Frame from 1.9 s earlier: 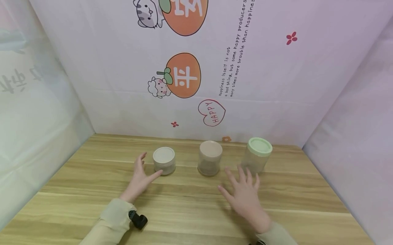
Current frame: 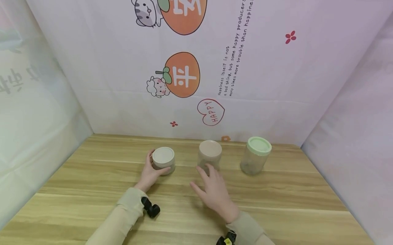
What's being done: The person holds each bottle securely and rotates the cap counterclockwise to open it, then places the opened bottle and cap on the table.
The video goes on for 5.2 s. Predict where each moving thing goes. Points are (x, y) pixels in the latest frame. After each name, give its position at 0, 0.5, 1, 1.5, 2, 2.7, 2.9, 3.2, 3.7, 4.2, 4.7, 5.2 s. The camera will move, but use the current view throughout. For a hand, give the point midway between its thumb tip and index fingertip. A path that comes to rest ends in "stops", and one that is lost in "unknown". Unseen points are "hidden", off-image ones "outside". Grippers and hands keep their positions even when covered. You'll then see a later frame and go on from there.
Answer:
short clear jar: (164, 165) (162, 169) (162, 172) (165, 176) (169, 179) (175, 184) (176, 185) (178, 187) stops
cream jar lid: (163, 156) (161, 159) (164, 164) (170, 169) (175, 174) (183, 182) (186, 184) (188, 186) (188, 187) stops
left hand: (165, 159) (164, 161) (165, 165) (170, 170) (176, 177) (185, 184) (187, 185) (189, 186) stops
right hand: (198, 175) (192, 175) (190, 176) (190, 176) (189, 175) (188, 179) (188, 179) (188, 181) (189, 184) (189, 184) (190, 188) (187, 191)

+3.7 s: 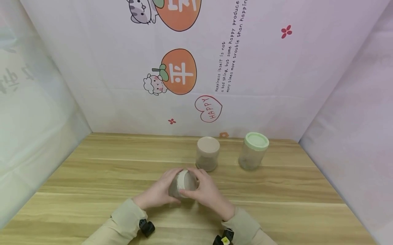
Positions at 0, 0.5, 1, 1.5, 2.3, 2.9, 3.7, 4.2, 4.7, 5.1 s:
right hand: (187, 180) (188, 181) (188, 184) (186, 188) (186, 192) (191, 181) (190, 174) (188, 178) (187, 181) (187, 184)

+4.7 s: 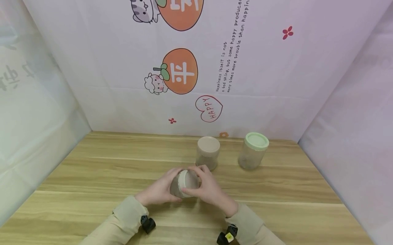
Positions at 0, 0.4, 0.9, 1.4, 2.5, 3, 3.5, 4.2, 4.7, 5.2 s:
right hand: (188, 180) (188, 183) (189, 188) (190, 192) (190, 172) (189, 175) (189, 180) (190, 185) (190, 188) (194, 169)

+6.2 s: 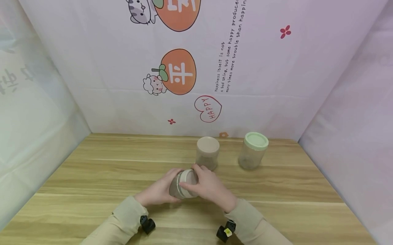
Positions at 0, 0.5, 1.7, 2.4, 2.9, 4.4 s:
short clear jar: (176, 186) (176, 186) (175, 184) (143, 176) (123, 173) (124, 173)
cream jar lid: (189, 184) (189, 184) (192, 182) (187, 187) (174, 190) (158, 192)
left hand: (187, 185) (188, 185) (182, 184) (148, 177) (128, 174) (129, 173)
right hand: (189, 175) (188, 179) (190, 183) (189, 188) (180, 194) (163, 194)

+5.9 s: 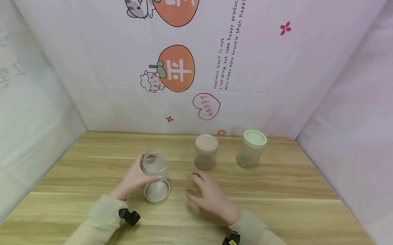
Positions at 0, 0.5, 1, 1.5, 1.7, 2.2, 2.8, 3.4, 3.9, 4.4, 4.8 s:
short clear jar: (155, 165) (162, 162) (164, 155) stops
left hand: (161, 165) (166, 160) (167, 155) (166, 156) (166, 156) (166, 157) (164, 152) (161, 151) (156, 149) (158, 153) (164, 156)
right hand: (191, 185) (199, 184) (205, 181) (205, 181) (205, 181) (208, 179) (217, 163) (218, 153) (214, 153) (211, 152) (210, 151)

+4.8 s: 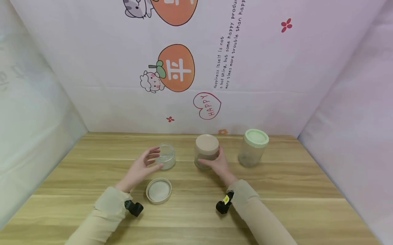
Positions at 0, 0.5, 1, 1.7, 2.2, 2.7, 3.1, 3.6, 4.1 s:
clear jar with pink lid: (207, 152) (206, 156) (205, 160) (203, 171) (201, 178) (199, 179) (198, 180) (198, 182) (195, 180)
left hand: (164, 156) (179, 157) (182, 156) (187, 163) (201, 185) (203, 186) (201, 185) (200, 186) (199, 181)
right hand: (211, 151) (210, 155) (209, 160) (208, 173) (206, 179) (205, 181) (204, 181) stops

